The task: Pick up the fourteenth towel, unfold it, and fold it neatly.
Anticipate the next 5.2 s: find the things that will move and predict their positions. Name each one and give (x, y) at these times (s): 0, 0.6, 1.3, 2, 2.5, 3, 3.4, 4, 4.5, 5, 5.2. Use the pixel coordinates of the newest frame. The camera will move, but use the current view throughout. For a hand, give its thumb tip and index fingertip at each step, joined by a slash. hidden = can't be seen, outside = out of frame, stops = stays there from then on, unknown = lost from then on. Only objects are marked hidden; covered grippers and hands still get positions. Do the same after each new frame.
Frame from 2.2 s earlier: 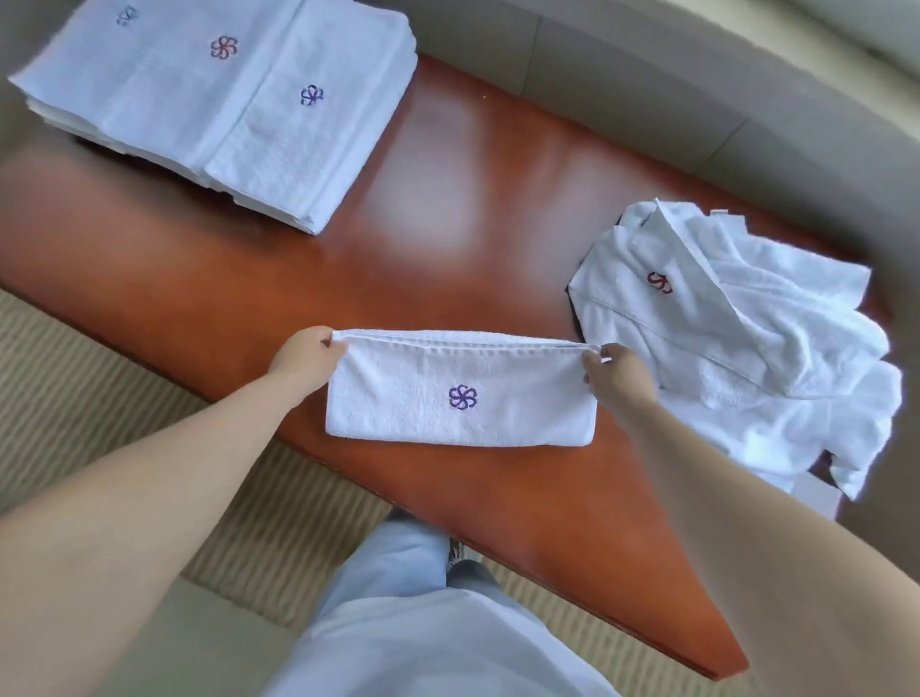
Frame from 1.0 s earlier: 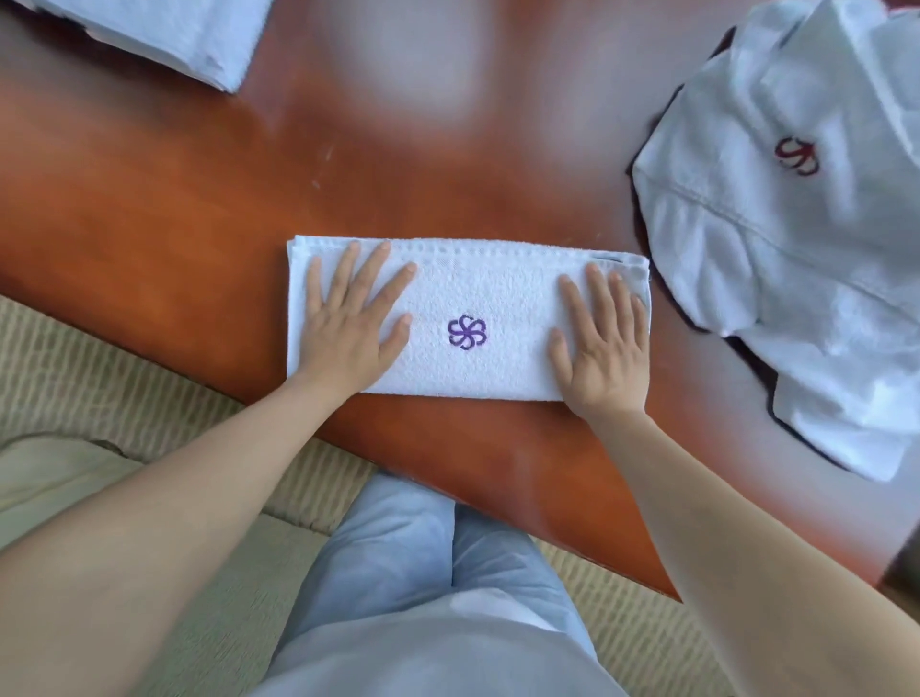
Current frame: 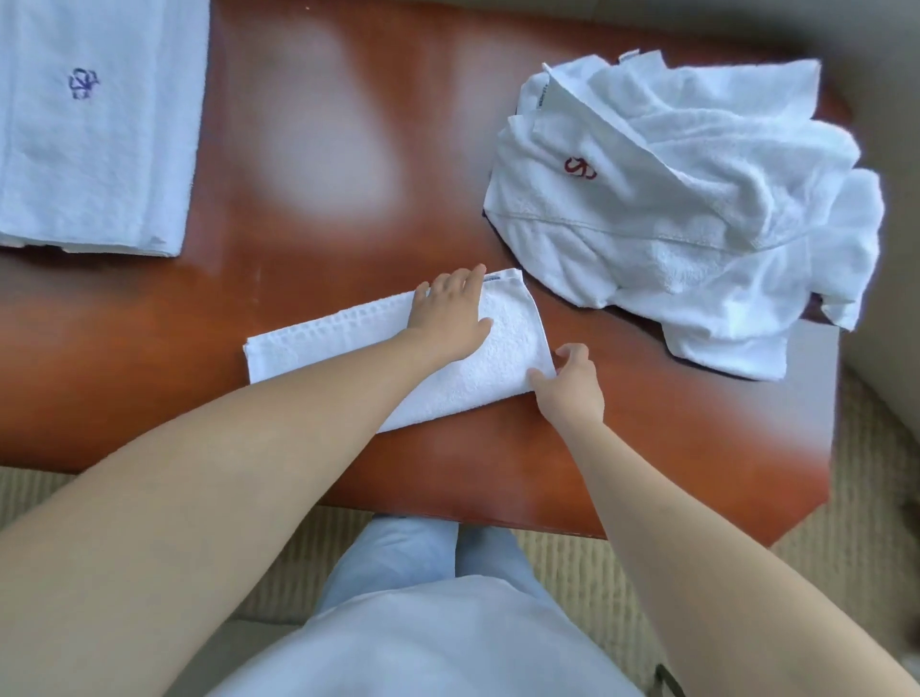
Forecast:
white towel with purple flower: (402, 352) (406, 368) (219, 525) outside outside outside outside outside outside outside outside
left hand: (488, 318)/(477, 265) (479, 284)/(488, 281) outside outside outside outside outside outside outside outside outside
right hand: (535, 370)/(559, 354) (546, 372)/(544, 369) (271, 383)/(268, 347) outside outside outside outside outside outside outside outside

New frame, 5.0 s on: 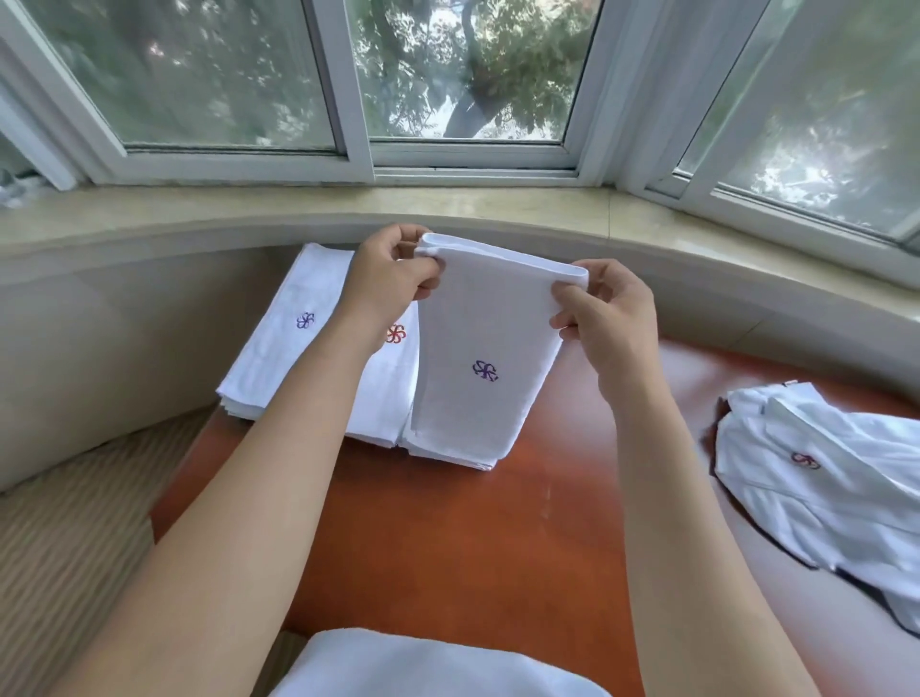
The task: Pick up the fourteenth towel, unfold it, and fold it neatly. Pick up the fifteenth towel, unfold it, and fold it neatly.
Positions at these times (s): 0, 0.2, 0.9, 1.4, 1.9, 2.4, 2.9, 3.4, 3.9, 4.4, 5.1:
white towel with purple flower: (486, 365) (483, 387) (460, 371) (468, 322) (474, 343) stops
left hand: (437, 265)/(433, 245) (422, 283)/(418, 262) (410, 276)/(410, 256) (430, 253)/(434, 241) (439, 354)/(446, 342) (416, 424)/(424, 419) (433, 496)/(430, 458) (465, 548)/(467, 497) (576, 640)/(578, 576) (797, 631)/(785, 573) outside
right hand: (562, 290)/(565, 272) (560, 315)/(564, 292) (532, 297)/(534, 277) (519, 262)/(518, 252) (490, 343)/(500, 325) (493, 441)/(506, 430) (485, 497)/(487, 459) (504, 562)/(514, 509) (628, 666)/(642, 606) (832, 651)/(830, 605) outside

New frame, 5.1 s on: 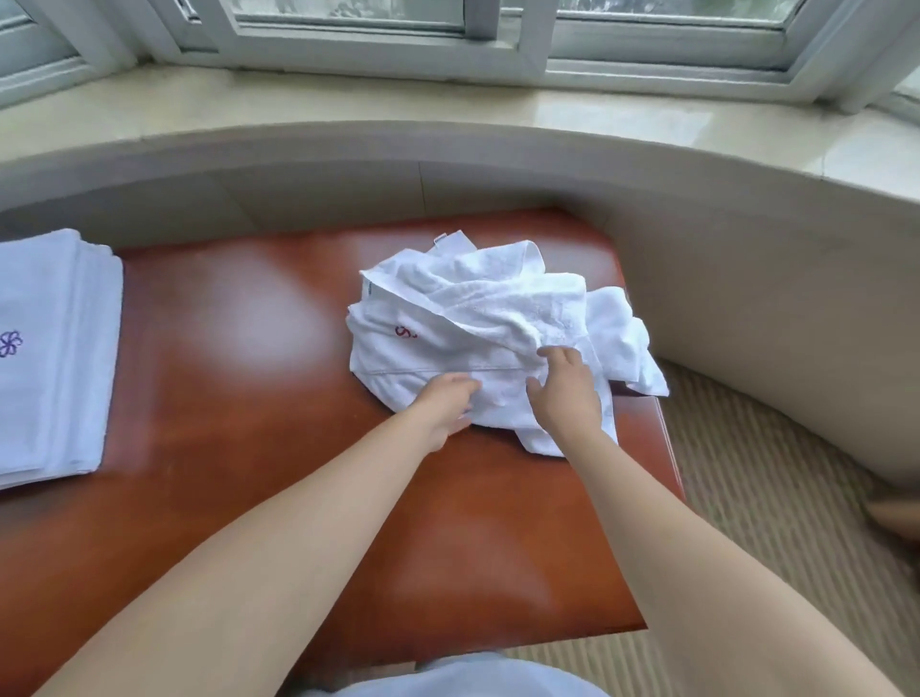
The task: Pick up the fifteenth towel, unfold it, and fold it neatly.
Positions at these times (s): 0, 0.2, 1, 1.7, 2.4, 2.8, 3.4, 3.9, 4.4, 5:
white towel with red flower: (482, 305) (482, 305) (491, 303) (451, 327) (289, 533) (310, 594) (301, 601) (163, 485) (198, 513) (295, 557)
left hand: (478, 387)/(480, 384) (496, 367)/(497, 372) (502, 346)/(504, 350) (310, 304)/(308, 303) (3, 619)/(45, 600) outside outside outside outside outside/(188, 686)
right hand: (537, 379)/(542, 353) (543, 364)/(545, 343) (553, 351)/(551, 349) (518, 259)/(546, 238) (434, 517)/(407, 509) (459, 613)/(439, 624) (467, 585)/(450, 568) (242, 361)/(237, 357) (360, 474)/(361, 474) (422, 546)/(416, 537)

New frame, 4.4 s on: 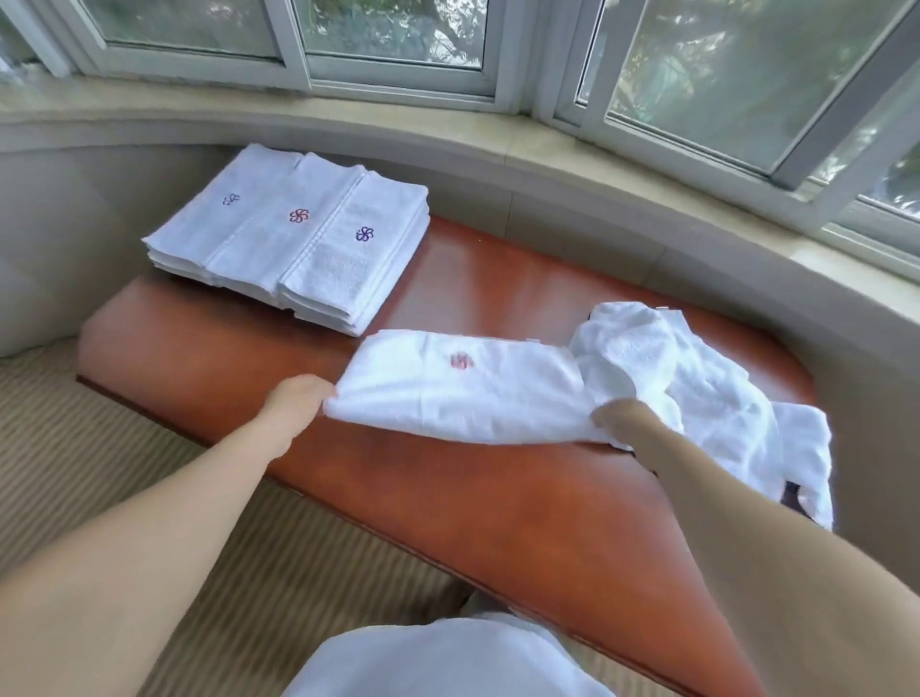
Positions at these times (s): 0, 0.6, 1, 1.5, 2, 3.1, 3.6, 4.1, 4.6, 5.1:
white towel with red flower: (463, 388) (467, 471) (469, 469) (472, 471) (468, 471) (475, 465) (473, 463) stops
left hand: (331, 398)/(339, 402) (361, 512)/(366, 510) (396, 437)/(392, 412) (384, 412)/(371, 401) (385, 407)/(366, 403) (380, 379)/(380, 378) (384, 384)/(381, 378) (380, 382)/(375, 379) (369, 374)/(368, 376) (347, 387)/(349, 377)
right hand: (596, 420)/(595, 421) (581, 514)/(574, 507) (556, 412)/(561, 381) (561, 409)/(565, 402) (546, 399)/(558, 392) (576, 393)/(571, 397) (554, 378)/(552, 384) (545, 380)/(547, 383) (567, 380)/(565, 384) (601, 415)/(583, 406)

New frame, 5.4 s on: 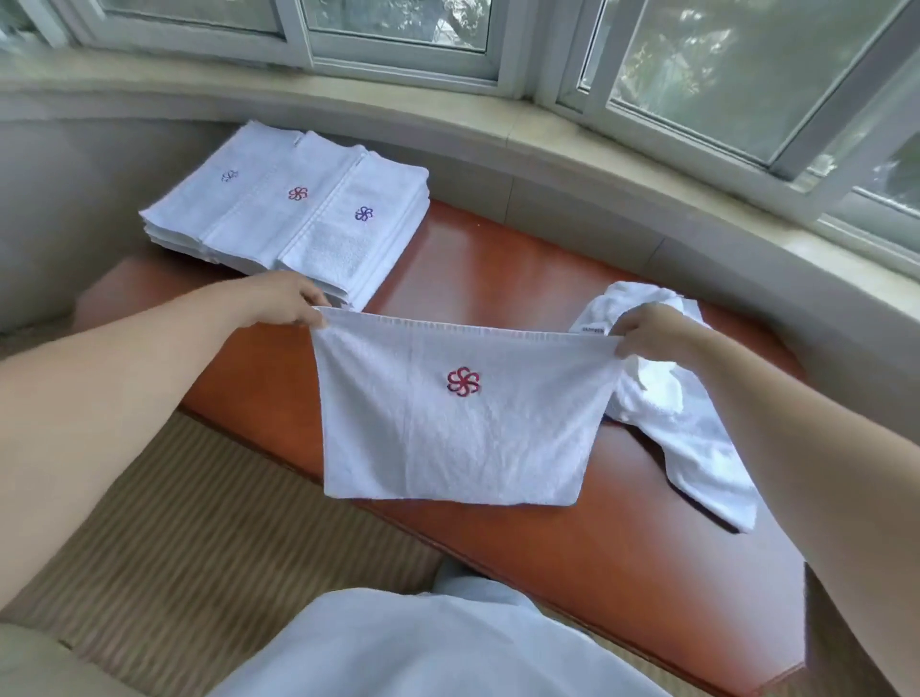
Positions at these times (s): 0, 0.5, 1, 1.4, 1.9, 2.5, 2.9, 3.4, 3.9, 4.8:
white towel with red flower: (460, 414) (471, 312) (457, 447) (462, 421) (462, 407) (461, 410) (458, 443) (459, 427) stops
left hand: (324, 328)/(328, 323) (329, 315)/(335, 320) (325, 505)/(328, 508) (337, 402)/(345, 401) (362, 360)/(368, 361) (364, 413)/(364, 407) (338, 445)/(339, 445) (356, 386)/(357, 385) (363, 376)/(364, 373) (406, 424)/(408, 396)
right hand: (620, 356)/(612, 350) (619, 355)/(600, 350) (574, 550)/(558, 549) (590, 432)/(581, 436) (571, 403)/(560, 397) (557, 441)/(560, 436) (576, 489)/(574, 482) (569, 425)/(566, 422) (564, 414)/(562, 415) (522, 447)/(531, 420)

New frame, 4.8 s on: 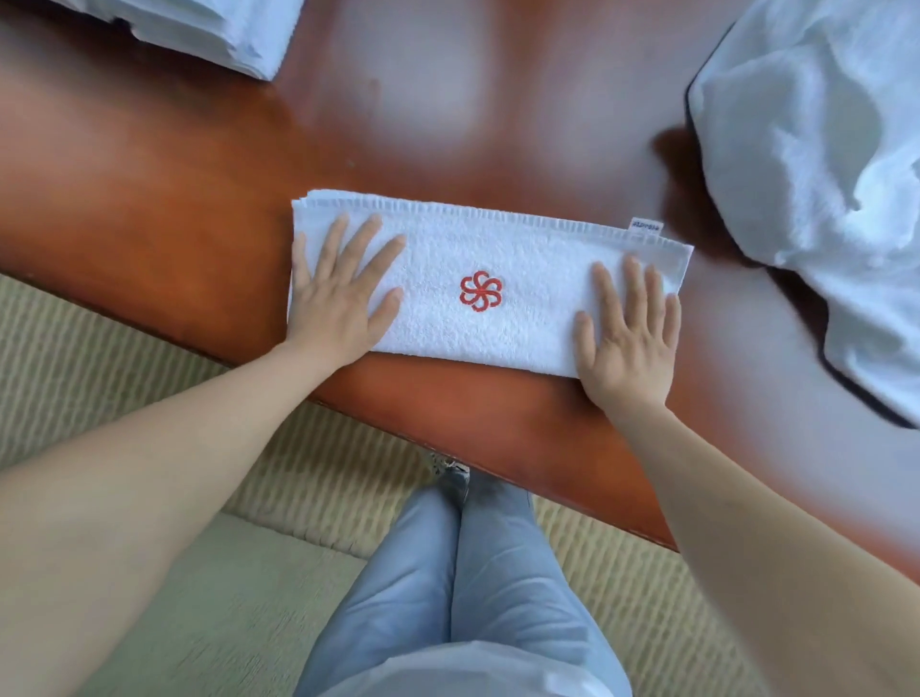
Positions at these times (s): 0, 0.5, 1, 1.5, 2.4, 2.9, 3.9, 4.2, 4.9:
white towel with red flower: (482, 289) (489, 287) (542, 299) (488, 246) outside outside outside outside outside
left hand: (394, 290)/(392, 238) (479, 293)/(468, 251) (638, 249)/(660, 237) (590, 147)/(612, 143) outside outside unknown
right hand: (588, 317)/(608, 270) (631, 357)/(635, 348) (647, 363)/(671, 355) (664, 262)/(675, 251) outside outside unknown

